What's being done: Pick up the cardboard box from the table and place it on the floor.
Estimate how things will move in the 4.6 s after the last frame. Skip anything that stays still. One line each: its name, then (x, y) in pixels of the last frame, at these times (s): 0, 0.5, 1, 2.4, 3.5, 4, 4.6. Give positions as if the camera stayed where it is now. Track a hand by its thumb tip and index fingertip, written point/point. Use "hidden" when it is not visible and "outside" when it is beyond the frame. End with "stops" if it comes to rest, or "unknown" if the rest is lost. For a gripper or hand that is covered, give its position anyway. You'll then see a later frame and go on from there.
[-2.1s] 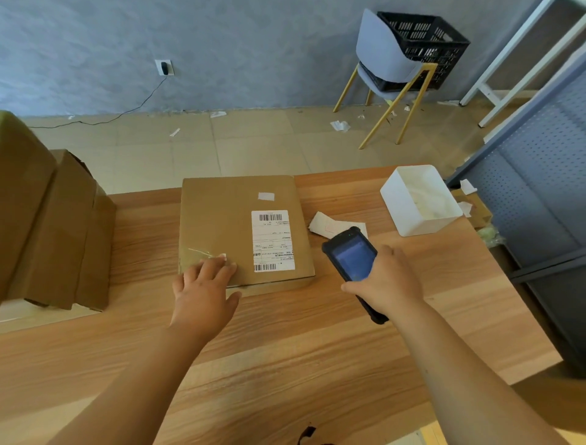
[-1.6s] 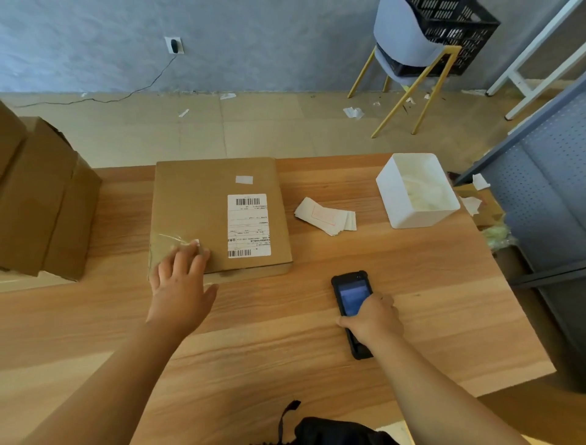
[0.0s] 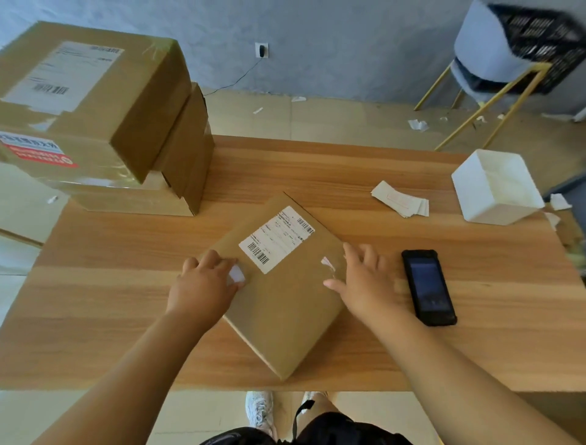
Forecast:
flat cardboard box with shipping label: (279, 283) (305, 273) (318, 278) stops
white sticker label with red print: hidden hidden hidden (416, 198) (363, 221) (347, 237) (352, 273)
left hand: (240, 278)/(235, 255) (260, 296)/(240, 263) (312, 263)/(300, 247) (357, 231)/(346, 223) (326, 234)/(340, 237) (321, 235)/(331, 241) (347, 252)/(355, 256)
right hand: (325, 277)/(347, 241) (351, 272)/(362, 246) (394, 251)/(394, 246) (431, 203)/(432, 200) (376, 227)/(378, 217) (366, 232)/(376, 217) (347, 247)/(343, 249)

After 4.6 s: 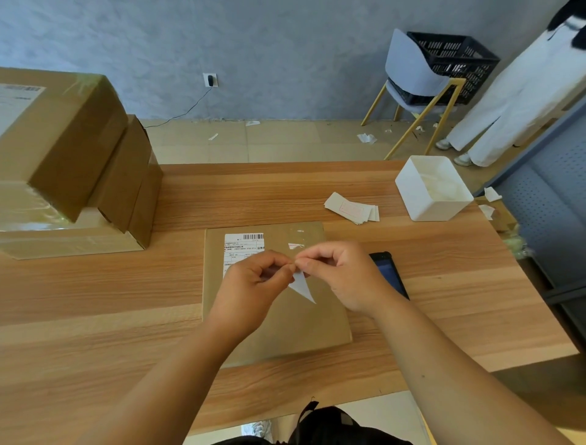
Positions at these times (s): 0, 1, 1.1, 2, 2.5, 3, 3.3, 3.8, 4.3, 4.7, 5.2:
white sticker label with red print: (300, 284) (391, 255) (405, 247) (471, 224) (459, 223) (395, 227) (363, 246) (306, 292) (255, 313) (247, 321) (247, 323)
label backing paper: hidden (301, 238) (320, 243) (452, 169) (459, 176) hidden hidden hidden hidden hidden hidden
left hand: (294, 265)/(301, 267) (288, 245)/(282, 243) (308, 239)/(303, 228) (435, 169)/(437, 172) (431, 193)/(432, 198) (387, 222)/(388, 241) (351, 257)/(354, 266) (288, 300)/(287, 307) (227, 323)/(224, 320) (218, 324)/(213, 321) (223, 321)/(221, 306)
right hand: (295, 260)/(289, 263) (414, 238)/(406, 242) (420, 234)/(415, 238) (484, 210)/(487, 213) (476, 211)/(476, 213) (409, 243)/(408, 226) (376, 260)/(370, 241) (332, 279)/(333, 275) (286, 315)/(282, 309) (273, 324)/(268, 318) (270, 319)/(262, 304)

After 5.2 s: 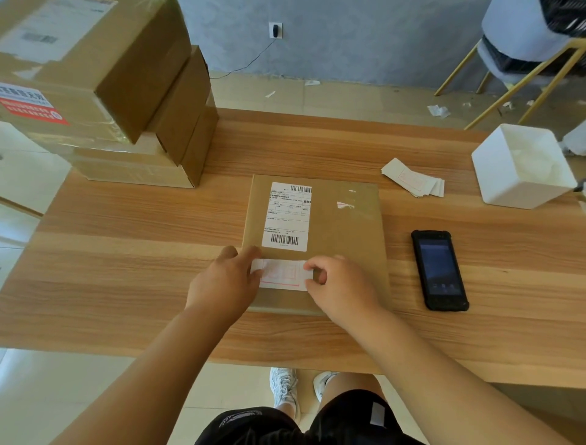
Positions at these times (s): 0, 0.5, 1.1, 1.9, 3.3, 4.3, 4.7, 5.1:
flat cardboard box with shipping label: (316, 242) (316, 242) (311, 248) (199, 280) outside outside outside outside
white sticker label with red print: (282, 274) (283, 275) outside stops
left hand: (260, 265)/(260, 252) (255, 277)/(257, 255) (260, 212)/(245, 215) (118, 302)/(106, 281) outside outside outside outside
right hand: (307, 275)/(300, 258) (314, 278)/(309, 254) (367, 210)/(387, 214) (253, 201)/(246, 197) outside outside outside outside

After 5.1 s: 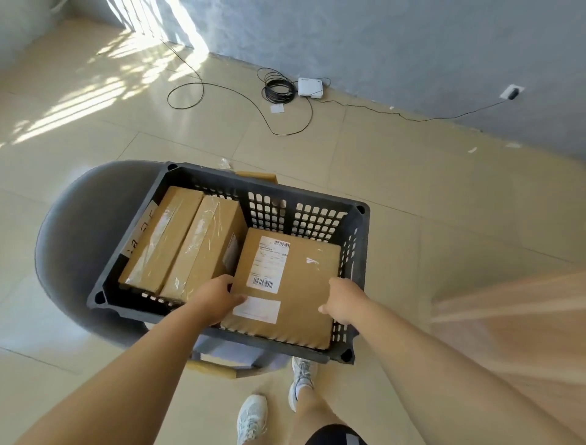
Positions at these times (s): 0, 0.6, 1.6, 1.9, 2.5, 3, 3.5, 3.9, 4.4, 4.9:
flat cardboard box with shipping label: (282, 287) (294, 301) hidden hidden hidden hidden hidden hidden hidden hidden
left hand: (245, 293)/(235, 276) (282, 330)/(281, 311) outside outside outside outside outside outside outside outside
right hand: (318, 305)/(328, 294) (365, 362)/(374, 341) outside outside outside outside outside outside outside outside

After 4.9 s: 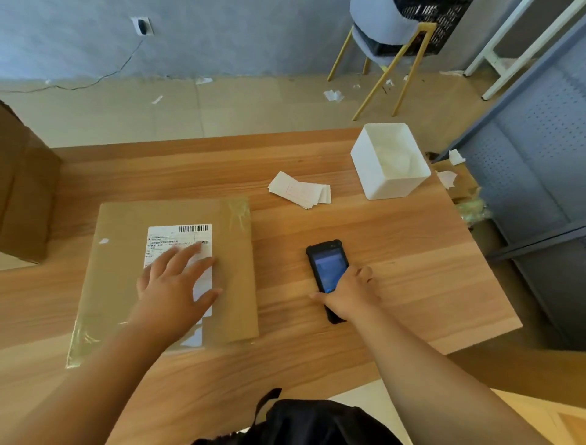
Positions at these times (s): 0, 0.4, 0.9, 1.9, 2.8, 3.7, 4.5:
black handheld scanner: (331, 278) (326, 279) (280, 274) (242, 349) (317, 311) stops
white sticker label with red print: hidden hidden hidden hidden hidden (309, 192) (260, 208)
left hand: (219, 291)/(213, 262) (223, 282)/(211, 255) (152, 303)/(146, 280) (130, 322)/(119, 286) (197, 305)/(187, 276) (237, 233)/(226, 213) (219, 231)/(211, 218)
right hand: (308, 294)/(353, 264) (306, 294)/(342, 266) (268, 307)/(295, 255) (254, 387)/(262, 322) (290, 316)/(332, 295) (310, 197)/(318, 197) (277, 212)/(277, 204)

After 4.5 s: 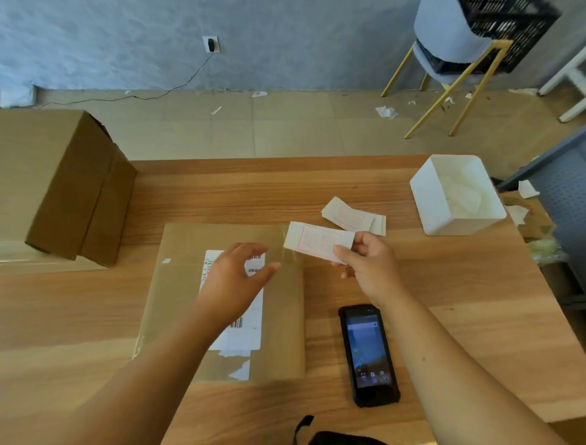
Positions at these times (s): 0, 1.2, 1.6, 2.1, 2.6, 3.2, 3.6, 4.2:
white sticker label with red print: (319, 241) (269, 292) (247, 326) (233, 340) (302, 292) (400, 280) (486, 259) (509, 251)
label backing paper: hidden hidden hidden hidden (226, 293) (310, 257) (472, 185) (473, 193)
left hand: (277, 263)/(270, 247) (230, 296)/(234, 305) (238, 302)/(239, 313) (231, 308)/(233, 318) (195, 288)/(196, 301) (303, 249)/(297, 238) (454, 193)/(460, 193) (457, 206)/(463, 197)
right hand: (335, 247)/(336, 239) (291, 296)/(311, 278) (244, 305)/(233, 301) (241, 302)/(233, 309) (322, 302)/(318, 301) (415, 273)/(410, 275) (499, 252)/(494, 257) (520, 246)/(521, 251)

